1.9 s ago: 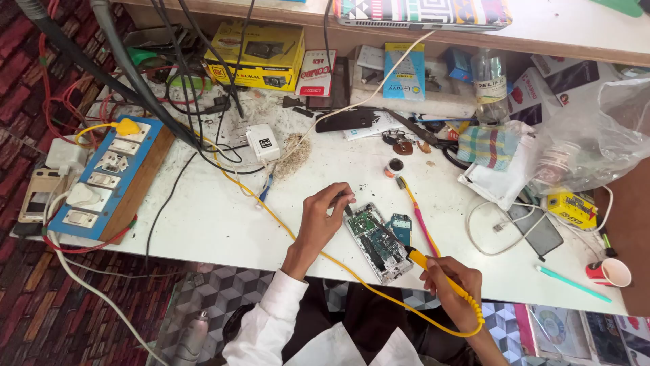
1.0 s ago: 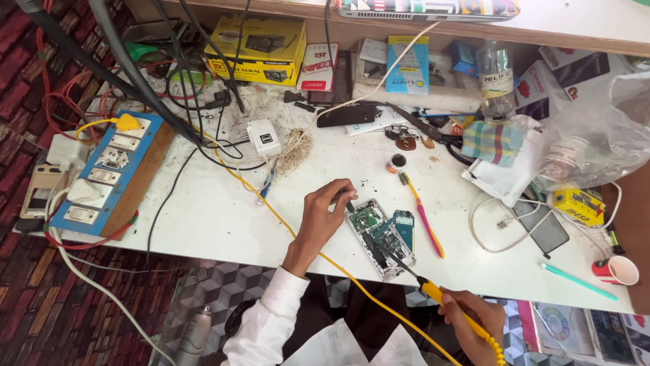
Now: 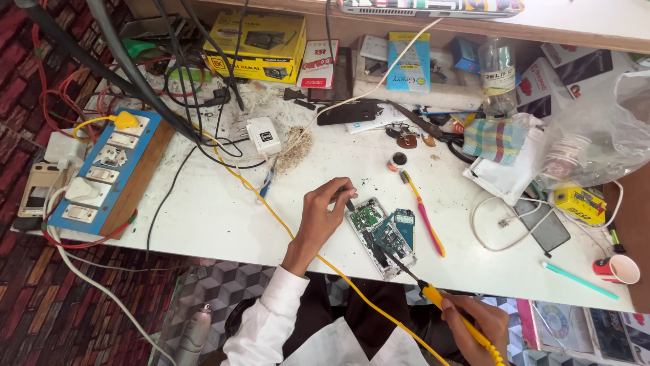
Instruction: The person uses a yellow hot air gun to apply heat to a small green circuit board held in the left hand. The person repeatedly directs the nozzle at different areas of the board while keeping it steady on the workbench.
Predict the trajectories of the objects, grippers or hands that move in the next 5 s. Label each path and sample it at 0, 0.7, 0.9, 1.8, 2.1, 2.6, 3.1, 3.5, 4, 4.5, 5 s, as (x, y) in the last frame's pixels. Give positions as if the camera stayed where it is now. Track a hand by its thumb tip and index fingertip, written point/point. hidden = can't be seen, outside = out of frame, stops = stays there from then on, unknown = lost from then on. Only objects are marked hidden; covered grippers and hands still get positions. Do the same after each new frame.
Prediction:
yellow soldering iron: (436, 298) (425, 262) (422, 259) (414, 255) (421, 258) (417, 257) (419, 256) (414, 260) stops
right hand: (447, 302)/(446, 295) (432, 266)/(431, 256) (429, 263)/(427, 254) (420, 258)/(416, 260) (430, 259)/(426, 257) (423, 264)/(423, 258) (423, 267)/(421, 256) (418, 277)/(411, 259) (418, 281)/(414, 264) (416, 281)/(412, 263) (420, 276)/(417, 261)

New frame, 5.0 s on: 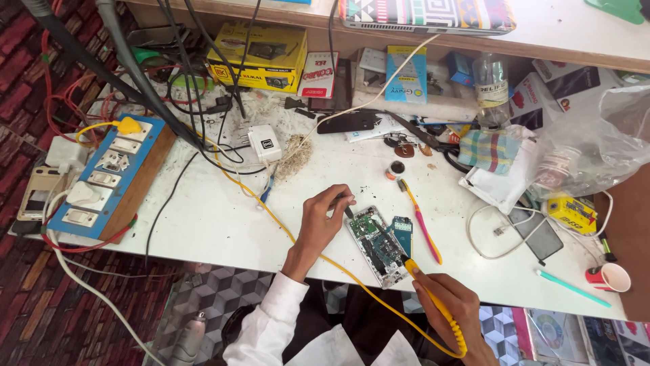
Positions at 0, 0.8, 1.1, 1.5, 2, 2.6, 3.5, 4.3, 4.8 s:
yellow soldering iron: (414, 270) (413, 272) (427, 277) (458, 264) (432, 196) (439, 216) (420, 266) (426, 263) (433, 269)
right hand: (419, 285)/(416, 270) (417, 286)/(415, 271) (437, 285)/(434, 273) (466, 269)/(467, 261) (437, 196)/(437, 191) (447, 218)/(446, 212) (428, 269)/(425, 261) (438, 266)/(430, 261) (447, 272)/(439, 269)

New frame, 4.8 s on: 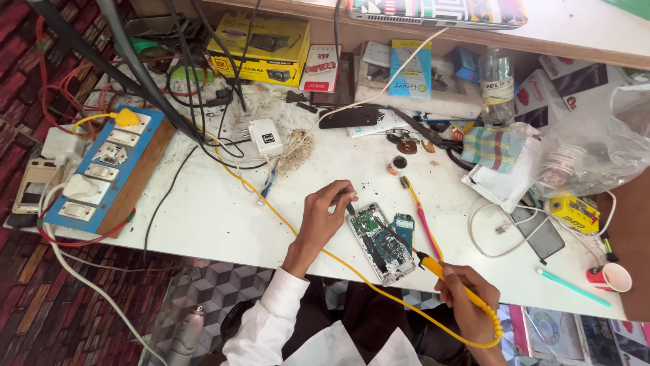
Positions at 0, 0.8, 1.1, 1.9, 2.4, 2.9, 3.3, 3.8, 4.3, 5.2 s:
yellow soldering iron: (434, 267) (424, 269) (425, 270) (415, 273) (416, 271) (411, 277) (418, 271) (422, 273) (419, 278) (402, 284)
right hand: (448, 270)/(440, 267) (432, 273)/(428, 266) (434, 276)/(430, 269) (424, 282)/(421, 274) (427, 277)/(421, 271) (416, 288)/(416, 278) (430, 274)/(421, 271) (437, 275)/(424, 272) (430, 282)/(422, 275) (407, 299)/(408, 283)

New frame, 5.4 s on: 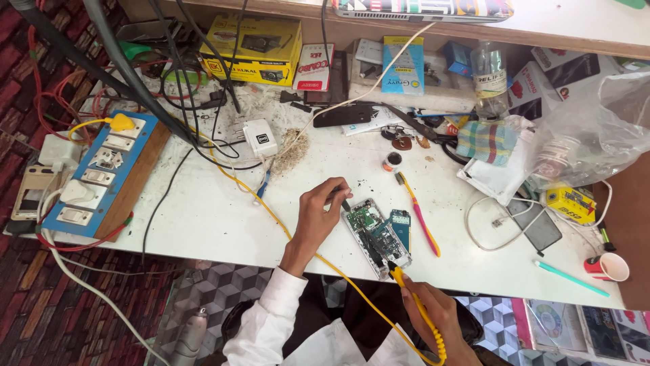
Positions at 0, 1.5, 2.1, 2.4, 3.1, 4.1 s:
right hand: (405, 291)/(405, 276) (402, 294)/(403, 281) (419, 285)/(415, 274) (420, 287)/(417, 276) (413, 284)/(412, 272) (411, 284)/(409, 271)

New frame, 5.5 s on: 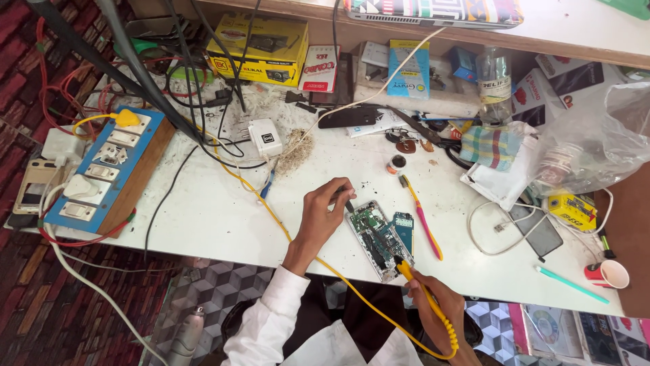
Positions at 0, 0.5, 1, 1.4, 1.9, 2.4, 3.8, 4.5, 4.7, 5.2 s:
yellow soldering iron: (407, 272) (409, 273) (432, 309) (424, 316) (417, 317) stops
right hand: (413, 281)/(412, 269) (416, 282)/(416, 270) (439, 320)/(439, 308) (429, 328)/(432, 322) (419, 332)/(420, 319) (422, 331)/(423, 316) (420, 332)/(422, 318) stops

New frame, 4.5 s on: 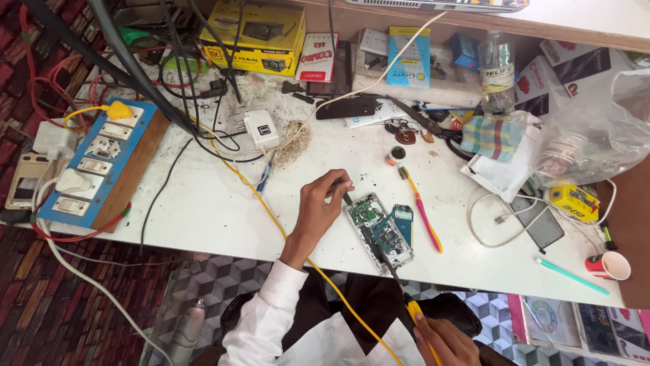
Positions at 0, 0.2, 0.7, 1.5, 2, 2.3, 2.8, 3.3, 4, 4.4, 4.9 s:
yellow soldering iron: (415, 311) (416, 311) (416, 313) (414, 310) (415, 310) (418, 310) (399, 278) (400, 274) (399, 270) (397, 284) (394, 282)
right hand: (418, 328)/(420, 316) (419, 328)/(421, 314) (419, 326)/(421, 315) (418, 327)/(419, 314) (419, 327)/(421, 314) (420, 323)/(424, 312) (402, 293)/(404, 281) (403, 291)/(403, 275) (399, 288)/(400, 270) (399, 301)/(399, 286) (399, 307)/(395, 285)

